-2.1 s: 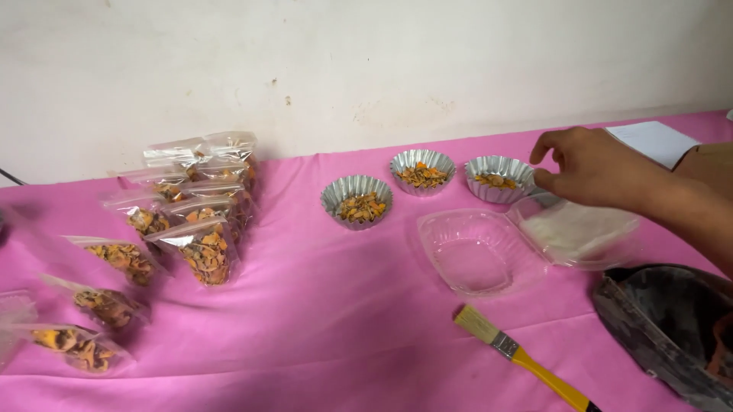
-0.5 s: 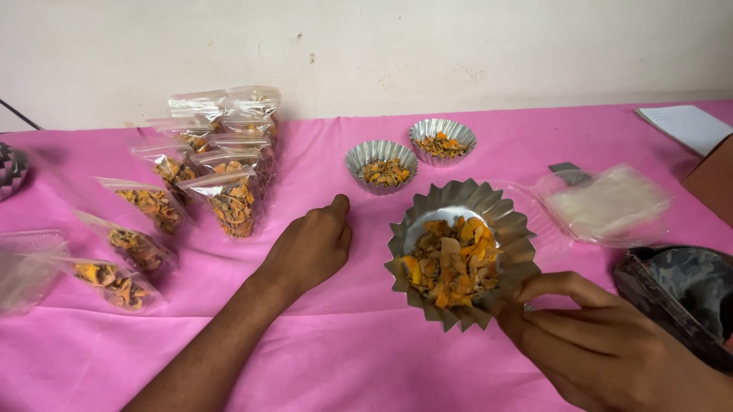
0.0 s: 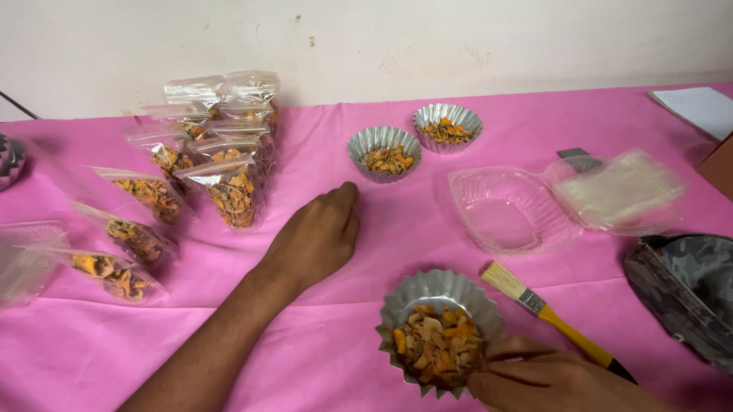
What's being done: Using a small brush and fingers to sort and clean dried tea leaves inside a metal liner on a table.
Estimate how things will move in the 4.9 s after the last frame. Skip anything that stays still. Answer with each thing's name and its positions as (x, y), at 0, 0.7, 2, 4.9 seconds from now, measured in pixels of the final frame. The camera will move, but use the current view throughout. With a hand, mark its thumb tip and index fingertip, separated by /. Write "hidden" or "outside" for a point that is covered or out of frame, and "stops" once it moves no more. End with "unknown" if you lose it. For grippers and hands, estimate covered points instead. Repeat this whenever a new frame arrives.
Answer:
fluted metal liner with dried leaves: (440, 332) (464, 336) stops
yellow-handled brush: (550, 317) (550, 317) (550, 317) (528, 298)
narrow orange dried leaf piece: hidden hidden (461, 299) (463, 313)
left hand: (344, 218)/(339, 224) (417, 278)/(422, 251) (456, 303)/(464, 313) (445, 305)/(434, 324)
right hand: (500, 402)/(466, 381) (520, 389)/(533, 411) (487, 310)/(488, 313) (552, 349)/(514, 333)

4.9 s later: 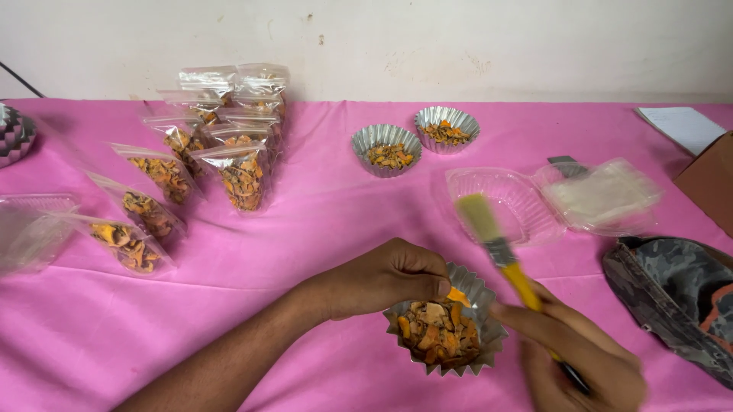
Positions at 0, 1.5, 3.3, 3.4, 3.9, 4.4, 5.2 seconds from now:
yellow-handled brush: (518, 283) (598, 300) (507, 348) (516, 368) hidden hidden (523, 276)
narrow orange dried leaf piece: (458, 296) (514, 225) stops
broad tan-orange dried leaf piece: hidden hidden hidden (465, 279) (460, 274) (464, 275) (471, 301)
left hand: (443, 286)/(432, 303) (429, 314)/(433, 317) (460, 271)/(436, 294) (458, 268)/(432, 292) (444, 269)/(449, 291) (449, 273)/(452, 295) (463, 301)/(461, 310)
right hand: (536, 327)/(504, 311) (651, 332)/(619, 317) (577, 378)/(545, 362) (579, 387)/(549, 372) unknown

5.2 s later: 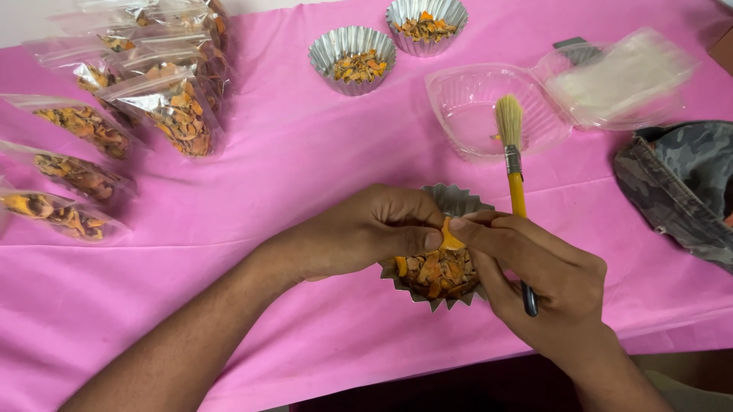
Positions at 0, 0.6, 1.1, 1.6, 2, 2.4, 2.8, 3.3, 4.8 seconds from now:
yellow-handled brush: (517, 197) (581, 259) (510, 284) (594, 225) (540, 115) (502, 134) (454, 182) (470, 165) (513, 195)
broad tan-orange dried leaf piece: (450, 236) (443, 213) (441, 207) (447, 206) (469, 182) (492, 156) (516, 128) stops
orange dried leaf piece: hidden hidden hidden hidden hidden hidden hidden (447, 219) (463, 234)
left hand: (439, 238)/(440, 247) (432, 222)/(416, 237) (430, 219)/(414, 235) (428, 215)/(414, 233) (435, 222)/(450, 214) (428, 229)/(430, 241) (437, 227)/(444, 239) (429, 218)/(422, 235) (450, 226)/(459, 239)
right hand: (475, 238)/(460, 230) (599, 329)/(589, 241) (652, 345)/(589, 298) (620, 296)/(552, 263) (508, 165)/(505, 169) (494, 166)/(489, 162) (466, 242)/(484, 252) (465, 220)/(448, 207) (476, 239)/(477, 226)

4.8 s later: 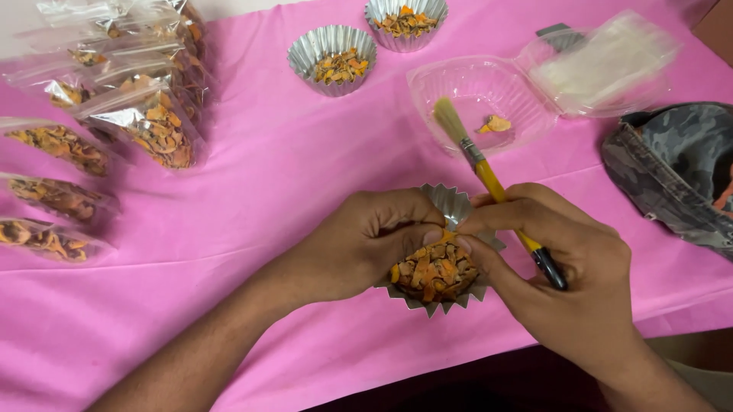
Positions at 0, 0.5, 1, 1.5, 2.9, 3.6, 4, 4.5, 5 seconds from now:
yellow-handled brush: (497, 193) (474, 208) (533, 276) (497, 178) (531, 303) (593, 241) (504, 229) (492, 227) (541, 270)
orange dried leaf piece: (448, 238) (438, 230) (440, 225) (442, 219) (508, 113) stops
oblong orange dried leaf piece: hidden hidden hidden hidden (442, 206) (447, 211) (455, 238) (451, 224) (432, 214)
left hand: (436, 228)/(446, 241) (423, 215)/(449, 220) (417, 198)/(411, 217) (429, 205)/(435, 225) (429, 209)/(421, 233) (431, 212)/(423, 233) (443, 237)/(445, 248) (433, 220)/(461, 220) (427, 194)/(417, 222)
right hand: (463, 240)/(463, 227) (462, 271)/(459, 258) (551, 303)/(521, 281) (468, 224)/(462, 194) (572, 302)/(526, 282) (665, 262)/(589, 237) (474, 257)/(468, 239) (465, 254)/(471, 246) (553, 278)/(563, 231)

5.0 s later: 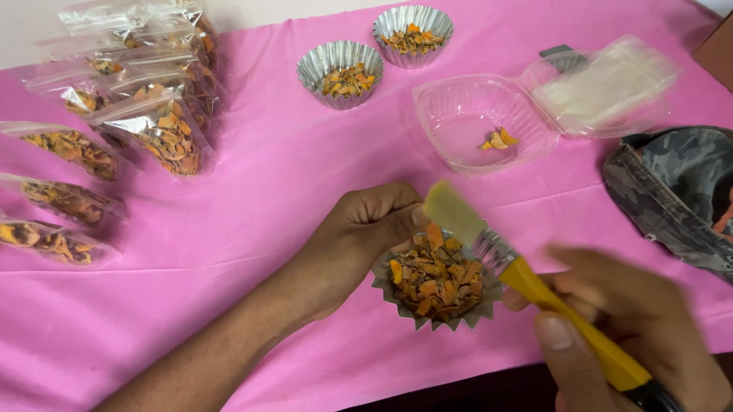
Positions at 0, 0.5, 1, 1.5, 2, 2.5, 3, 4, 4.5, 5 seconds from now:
yellow-handled brush: (539, 293) (553, 324) (521, 201) (608, 70) (473, 190) (489, 183) (587, 257) (517, 237) (488, 230) (591, 242)
small yellow dried leaf piece: hidden hidden hidden (457, 247) (457, 247) (460, 242) (437, 229) (452, 241) (443, 231) (435, 221)
left hand: (430, 214)/(419, 241) (426, 212)/(416, 239) (436, 220)/(426, 246) (423, 234)/(424, 240) (428, 261)/(445, 254) (442, 243)/(450, 249) (425, 217)/(411, 245) (434, 227)/(423, 250) (441, 224)/(440, 249) (429, 219)/(406, 243)
right hand: (551, 302)/(562, 255) (542, 316)/(521, 300) (529, 218)/(508, 192) (546, 112)/(557, 107) (472, 250)/(470, 248) (468, 267)/(453, 242) (563, 296)/(553, 210) (492, 257)/(478, 223) (470, 247)/(464, 233) (565, 272)/(544, 208)

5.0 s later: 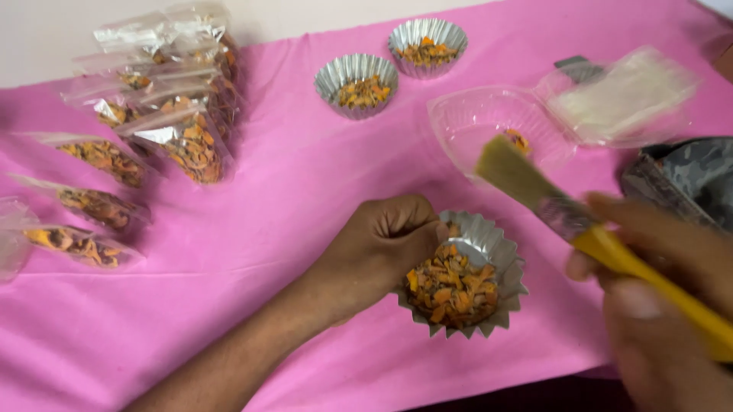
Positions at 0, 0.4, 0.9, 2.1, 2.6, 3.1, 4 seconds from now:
yellow-handled brush: (610, 254) (565, 283) (513, 195) (619, 306) (564, 352) (572, 322) (489, 239)
small yellow dried leaf piece: (451, 230) hidden hidden (512, 169) stops
orange-brown dried leaf piece: hidden hidden hidden (459, 252) (456, 240) (458, 249) (463, 269)
left hand: (445, 228)/(423, 252) (435, 217)/(412, 240) (451, 228)/(445, 246) (446, 273)/(446, 279) (447, 261)/(440, 268) (443, 259)/(434, 267) (457, 273)/(449, 283)
right hand: (585, 284)/(562, 219) (568, 278)/(542, 242) (485, 218)/(475, 217) (640, 325)/(620, 285) (571, 354)/(549, 326) (588, 327)/(565, 291) (474, 275)/(467, 241)

